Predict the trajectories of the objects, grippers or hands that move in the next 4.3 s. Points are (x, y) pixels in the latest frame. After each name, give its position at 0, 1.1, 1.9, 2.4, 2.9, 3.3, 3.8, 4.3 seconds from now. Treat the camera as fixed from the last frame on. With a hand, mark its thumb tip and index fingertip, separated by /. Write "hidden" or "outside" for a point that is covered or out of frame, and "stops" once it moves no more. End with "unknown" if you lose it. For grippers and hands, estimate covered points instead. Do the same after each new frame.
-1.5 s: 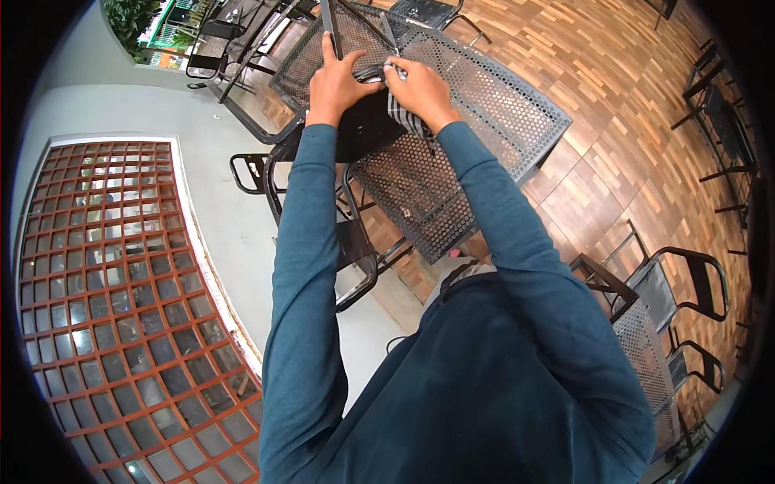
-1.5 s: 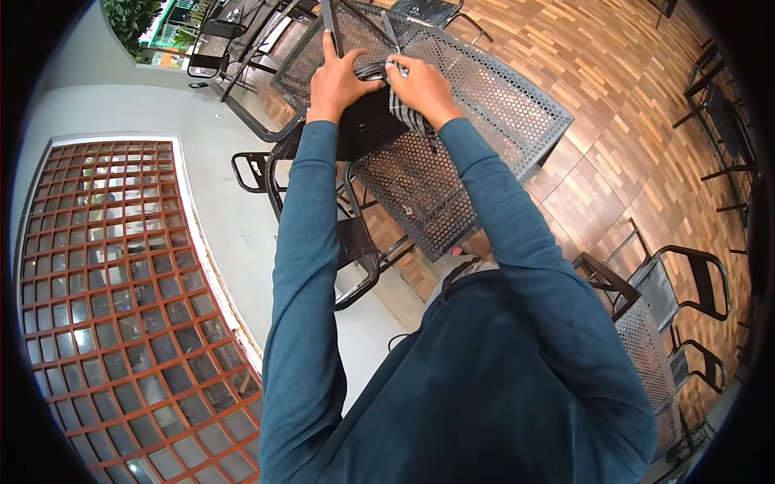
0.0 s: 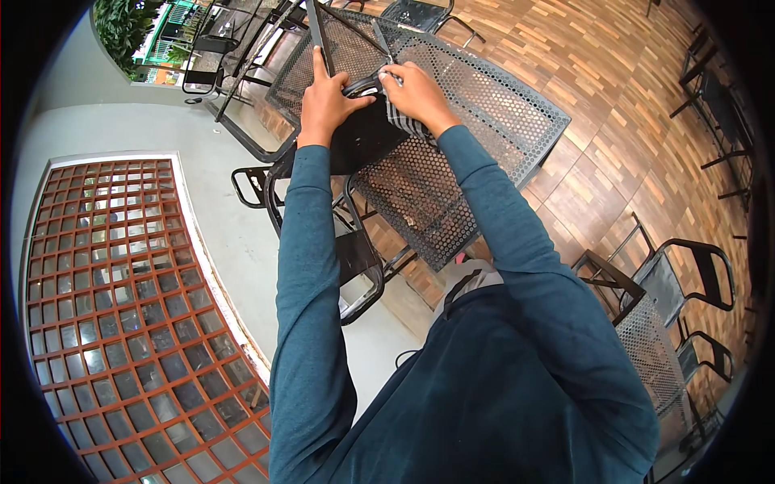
black metal chair: (358, 134) (354, 138) (350, 145) (353, 141) (354, 134) (358, 135) (354, 134) (317, 120)
black and gray checked cloth: (406, 120) (388, 116) (417, 104) (387, 116) (395, 120) (415, 117) (419, 120) (372, 81)
left hand: (371, 98)/(345, 83) (362, 109)/(347, 75) (352, 108)/(319, 59) (359, 111)/(321, 58) (360, 113)/(321, 60) (369, 110)/(322, 60) (356, 108)/(310, 63) (298, 95)/(241, 70)
right hand: (386, 76)/(387, 72) (364, 84)/(365, 75) (340, 106)/(341, 96) (352, 91)/(359, 78) (364, 87)/(371, 79) (387, 78)/(394, 74) (386, 105)/(391, 81) (329, 77)/(343, 47)

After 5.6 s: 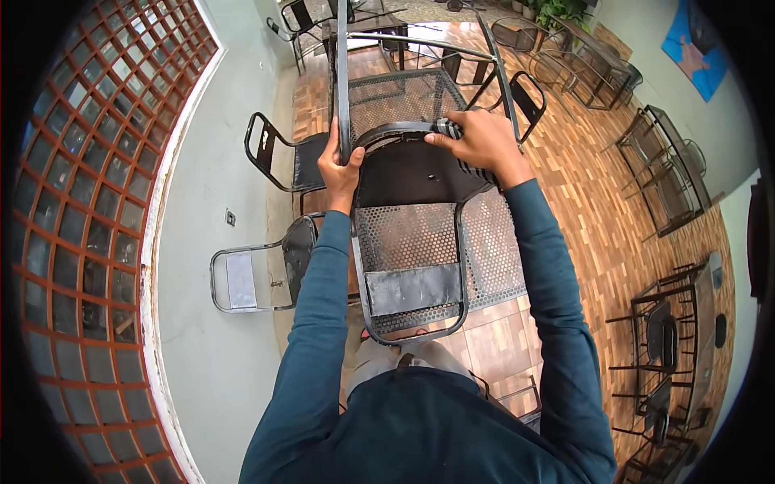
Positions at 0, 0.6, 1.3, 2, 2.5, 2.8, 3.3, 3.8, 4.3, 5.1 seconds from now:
black metal chair: (415, 169) (400, 185) (432, 193) stops
black and gray checked cloth: (467, 155) (448, 168) (454, 168) (422, 205) (422, 207) (418, 222) (412, 220) (420, 213) (414, 228) (412, 226)
left hand: (361, 147)/(335, 118) (339, 179)/(326, 158) (346, 154)/(341, 142) (385, 146)/(380, 167) (382, 145)/(381, 168) (382, 146)/(385, 165) (383, 144)/(386, 166) (383, 149)/(387, 163) stops
right hand: (427, 139)/(451, 122) (409, 167)/(426, 132) (434, 167)/(453, 145) (414, 175)/(423, 155) (421, 184)/(430, 151) (417, 188)/(425, 152) (416, 187)/(425, 150) (425, 188)/(432, 153) (413, 190)/(416, 156) (411, 190)/(416, 155)

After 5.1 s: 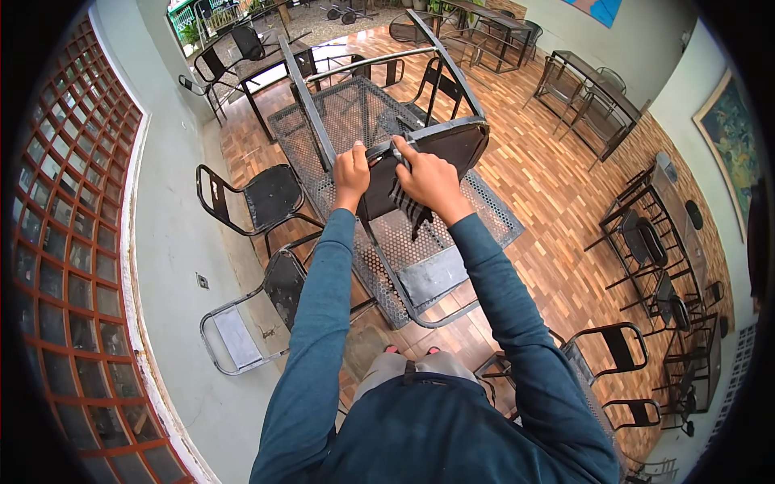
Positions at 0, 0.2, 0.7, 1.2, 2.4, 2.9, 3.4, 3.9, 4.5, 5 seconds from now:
black metal chair: (414, 168) (416, 168) (414, 169) (415, 170) (417, 168) (417, 169) (426, 168) stops
black and gray checked cloth: (411, 200) (402, 200) (396, 203) (398, 205) (413, 196) (419, 191) (427, 194) (434, 201) (421, 195) (422, 199)
right hand: (401, 167)/(395, 138) (390, 168)/(382, 138) (385, 169)/(382, 139) (392, 170)/(386, 141) (406, 161)/(400, 134) (415, 165)/(424, 129) (411, 161)/(409, 142) (413, 162)/(404, 135) (400, 152)/(392, 136) (401, 156)/(392, 139)

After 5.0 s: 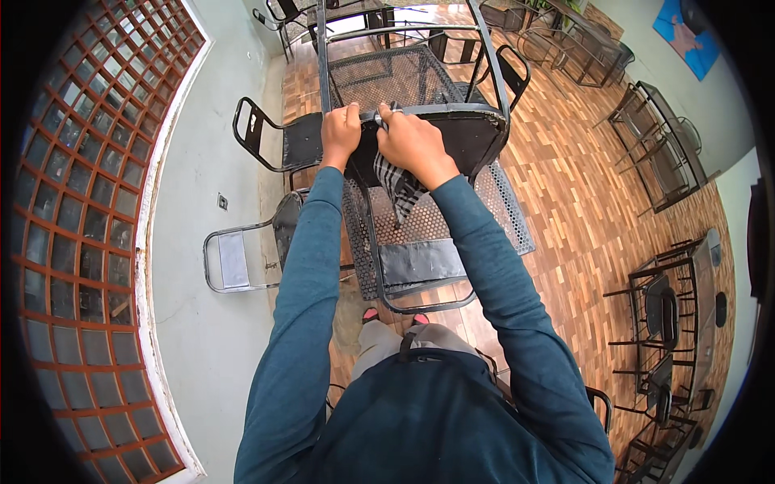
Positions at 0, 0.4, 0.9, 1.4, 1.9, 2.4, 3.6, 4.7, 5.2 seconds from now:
black metal chair: (420, 146) (419, 146) (422, 148) (419, 149) (415, 151) (417, 150) (411, 151) (407, 152) (403, 150)
black and gray checked cloth: (397, 179) (399, 181) (408, 177) (413, 177) (425, 183) (421, 169) (395, 172) (386, 165) (371, 168)
right hand: (382, 130)/(383, 110) (384, 128)/(384, 110) (397, 125)/(395, 107) (405, 126)/(404, 107) (414, 128)/(414, 112) (414, 120)/(416, 104) (391, 122)/(398, 105) (376, 132)/(385, 112) (376, 136)/(375, 111)

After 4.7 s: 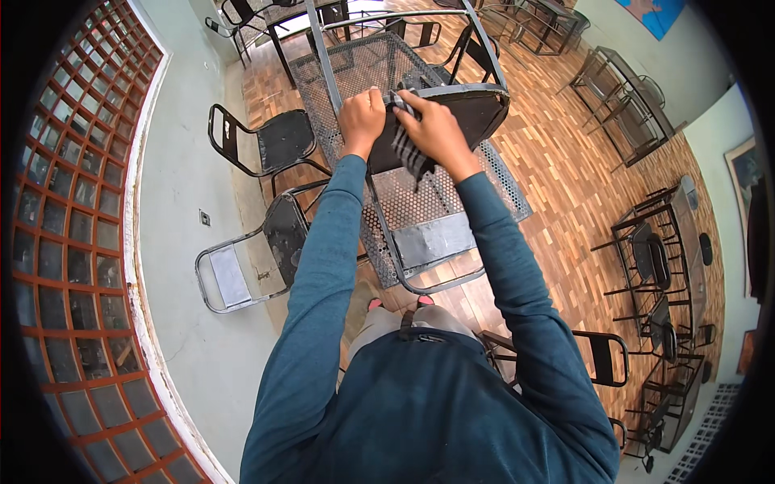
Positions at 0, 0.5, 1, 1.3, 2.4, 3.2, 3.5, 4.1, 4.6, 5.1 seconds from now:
black metal chair: (427, 132) (424, 130) (420, 131) (420, 132) (420, 131) (423, 128) (428, 127) (451, 123) (455, 125) (459, 125)
black and gray checked cloth: (412, 145) (397, 150) (408, 153) (403, 159) (398, 161) (410, 156) (407, 132) (413, 120) (442, 138) (439, 125)
left hand: (375, 86)/(375, 102) (377, 87)/(380, 102) (381, 86)/(381, 100) (380, 86)/(381, 101) (382, 86)/(383, 101) (379, 85)/(379, 102) (402, 94)/(388, 90) (417, 118)/(384, 84) (445, 116)/(421, 86) (438, 118)/(429, 84)
right hand: (400, 114)/(404, 94) (399, 117)/(395, 93) (406, 118)/(401, 93) (402, 116)/(399, 92) (400, 118)/(405, 94) (412, 115)/(412, 92) (430, 83)/(427, 76) (461, 87)/(458, 66) (457, 106)/(459, 88) (457, 105)/(460, 89)

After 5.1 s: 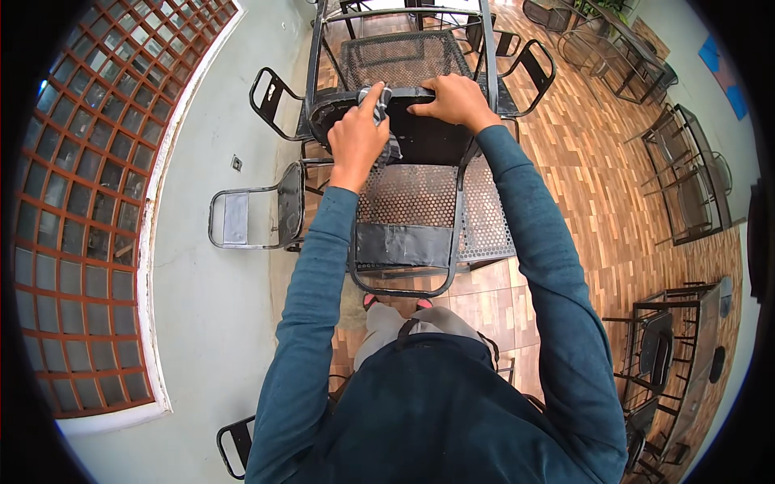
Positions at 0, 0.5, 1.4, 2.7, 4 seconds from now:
black and gray checked cloth: (381, 127) (385, 120) (388, 128) (400, 133) (407, 132)
left hand: (384, 120)/(376, 84) (391, 110)/(382, 84) (389, 114)/(386, 86) (401, 116)/(400, 84) (413, 118)/(409, 86)
right hand: (410, 109)/(427, 93) (410, 110)/(423, 93) (408, 112)/(420, 91) (409, 109)/(428, 95) (429, 112)/(447, 98)

